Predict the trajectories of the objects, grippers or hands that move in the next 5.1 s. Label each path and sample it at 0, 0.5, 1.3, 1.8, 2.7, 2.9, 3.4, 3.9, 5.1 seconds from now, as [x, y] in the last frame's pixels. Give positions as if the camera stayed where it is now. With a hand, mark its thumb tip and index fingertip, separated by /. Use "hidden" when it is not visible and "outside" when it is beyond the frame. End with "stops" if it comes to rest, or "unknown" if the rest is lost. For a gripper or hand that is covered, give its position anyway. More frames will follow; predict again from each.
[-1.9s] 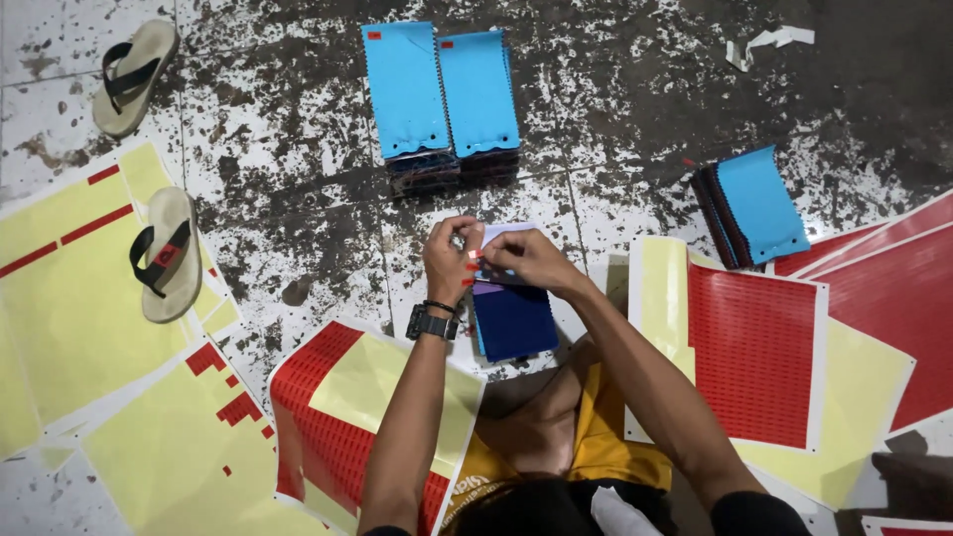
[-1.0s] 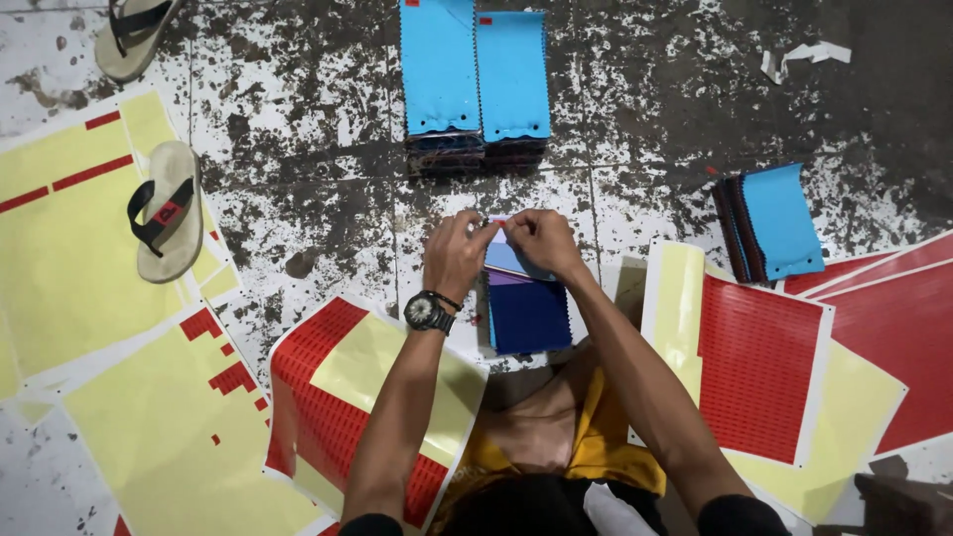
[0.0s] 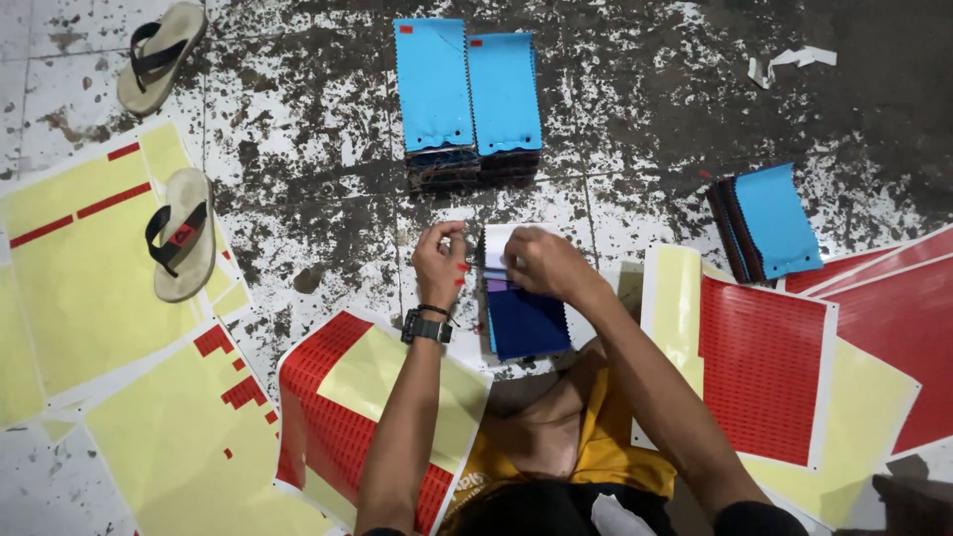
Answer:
small red sticker: [463, 268] [492, 261] [493, 234] hidden hidden hidden hidden hidden hidden
small red sticker: [459, 281] hidden hidden [459, 278] [495, 234] hidden hidden hidden hidden
left hand: [455, 238]/[463, 228] [477, 224]/[478, 216] [478, 247]/[494, 241] [456, 235]/[460, 221] [461, 242]/[475, 237] [472, 241]/[488, 240] [473, 243]/[486, 230] [486, 234]/[509, 226] [477, 220]/[497, 223]
right hand: [514, 274]/[515, 265] [499, 265]/[496, 264] [515, 234]/[510, 217] [514, 253]/[514, 251] [504, 239]/[502, 240] [500, 242]/[499, 243] [509, 232]/[509, 232] [509, 278]/[509, 267] [527, 268]/[509, 230]

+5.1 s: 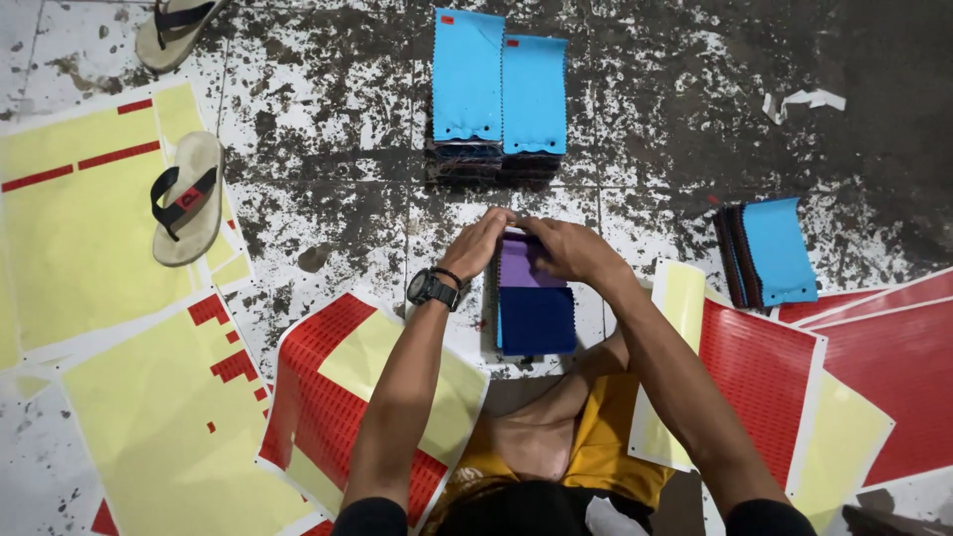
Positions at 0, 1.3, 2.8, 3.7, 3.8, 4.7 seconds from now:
multicolored fabric swatch book: [535, 293] [533, 291] [516, 284] stops
left hand: [500, 214]/[517, 220] [504, 223]/[513, 222] [674, 377]/[684, 364] [678, 390]/[684, 376] [673, 391]/[681, 369] [669, 397]/[672, 343]
right hand: [540, 268]/[526, 229] [555, 312]/[550, 293] [660, 399]/[674, 399] [654, 394]/[672, 393] [660, 391]/[673, 393] [653, 397]/[667, 390]

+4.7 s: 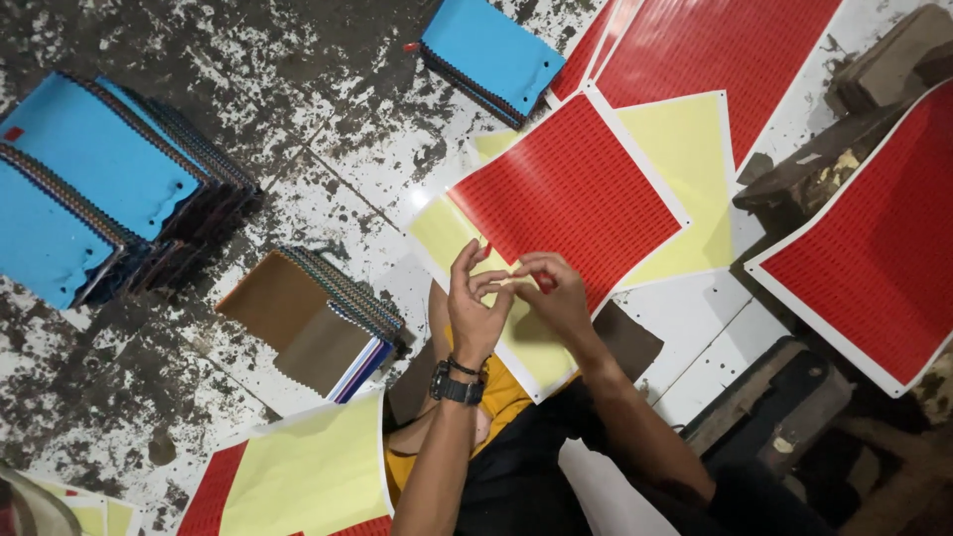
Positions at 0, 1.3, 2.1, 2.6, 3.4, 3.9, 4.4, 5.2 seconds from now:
small red sticker: [487, 249] [446, 226] [430, 229] [428, 229] [428, 234] [417, 239] [333, 285] [247, 311]
small red sticker: hidden hidden [471, 304] [471, 295] [468, 301] [467, 289] [364, 369] hidden
small red sticker: hidden hidden hidden hidden [475, 312] [474, 299] [372, 381] hidden
left hand: [511, 288]/[474, 241] [494, 262]/[462, 234] [450, 257]/[427, 235] [447, 256]/[425, 234] [438, 260]/[422, 238] [431, 257]/[414, 243] [324, 318]/[372, 300] [254, 347]/[249, 332]
right hand: [511, 287]/[516, 271] [500, 265]/[513, 252] [496, 255]/[512, 241] [495, 282]/[504, 275] [497, 250]/[505, 244] [476, 311]/[486, 302] [416, 305]/[414, 289] [255, 309]/[255, 304]

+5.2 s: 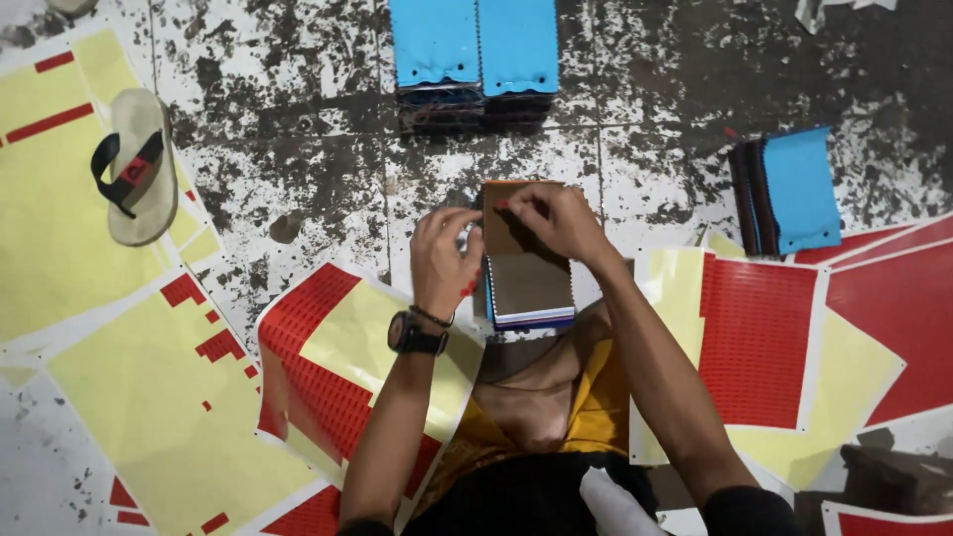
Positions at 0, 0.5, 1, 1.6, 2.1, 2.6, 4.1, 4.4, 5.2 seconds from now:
small red sticker: hidden hidden [468, 259] [466, 238] hidden hidden hidden hidden [492, 214]
small red sticker: hidden hidden [460, 267] [462, 251] [476, 252] hidden hidden hidden [471, 235]
left hand: [475, 231]/[479, 217] [479, 219]/[494, 200] [464, 218]/[466, 182] [462, 213]/[473, 184] [478, 217]/[490, 179] [475, 209]/[493, 193] [471, 213]/[491, 193] [478, 213]/[491, 196] [476, 209]/[486, 177]
right hand: [511, 208]/[509, 205] [504, 202]/[505, 198] [509, 188]/[512, 193] [514, 210]/[516, 210] [506, 206]/[506, 201] [503, 203]/[503, 202] [502, 200]/[502, 201] [511, 195]/[512, 179] [507, 222]/[506, 219]

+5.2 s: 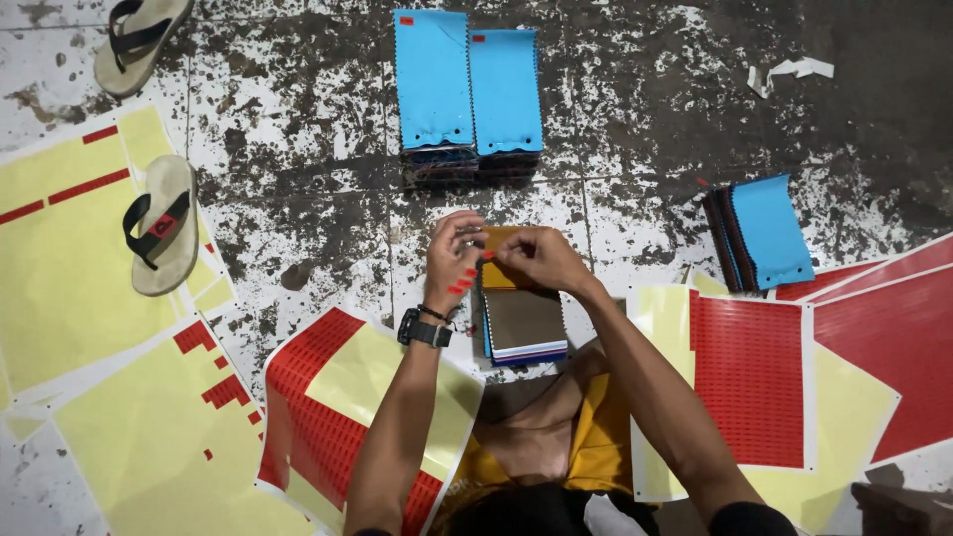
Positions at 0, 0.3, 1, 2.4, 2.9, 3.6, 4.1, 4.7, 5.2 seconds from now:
small red sticker: [454, 290] [466, 293] hidden hidden [459, 283] hidden hidden [455, 275] [484, 272]
left hand: [474, 250]/[482, 221] [467, 251]/[483, 225] [469, 255]/[485, 239] [474, 249]/[488, 244] [471, 231]/[474, 224] [462, 240]/[471, 232] [471, 250]/[485, 239] [465, 227]/[469, 221] [475, 214]/[477, 215]
right hand: [502, 261]/[502, 258] [503, 249]/[501, 250] [503, 236]/[507, 233] [507, 236]/[505, 222] [501, 281]/[504, 269] [502, 245]/[500, 243] [512, 240]/[510, 219] [506, 286]/[506, 270] [492, 276]/[490, 275]

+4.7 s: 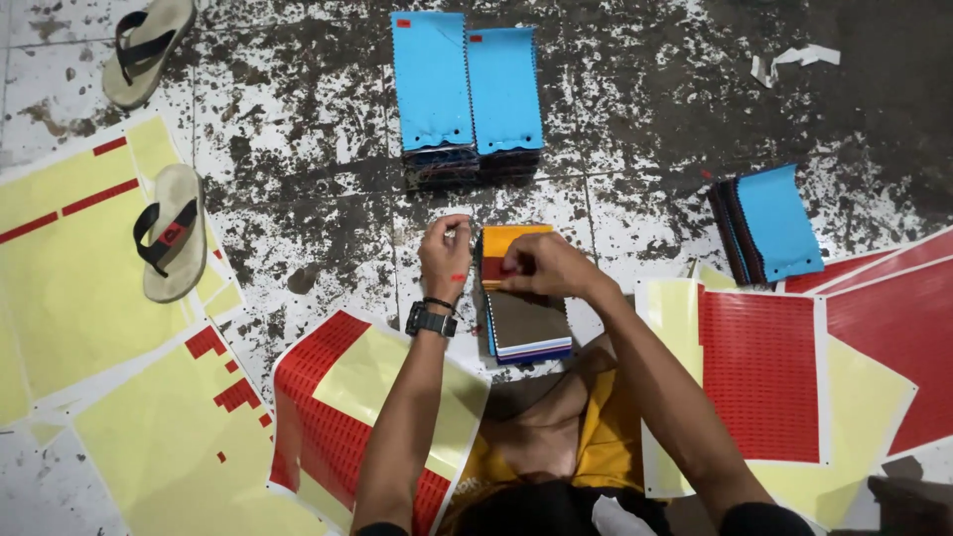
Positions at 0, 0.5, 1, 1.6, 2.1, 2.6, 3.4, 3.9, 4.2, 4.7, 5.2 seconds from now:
small red sticker: [457, 277] [485, 273] [475, 266] [493, 233] [490, 236] hidden hidden hidden hidden hidden hidden
left hand: [465, 228]/[469, 222] [475, 216]/[478, 216] [455, 219]/[455, 214] [478, 248]/[487, 243] [474, 255]/[485, 244] [488, 233]/[501, 237] [480, 228]/[488, 246] [497, 250]/[497, 257] [498, 261]/[497, 254] [523, 300]/[498, 254] [657, 345]/[676, 331]
right hand: [507, 287]/[507, 271] [493, 277]/[491, 276] [484, 272]/[483, 270] [504, 241]/[501, 241] [517, 243]/[517, 232] [521, 267]/[528, 255] [521, 264]/[516, 237] [539, 305]/[533, 289] [529, 352]/[521, 338] [505, 375]/[513, 330] [693, 344]/[693, 345]

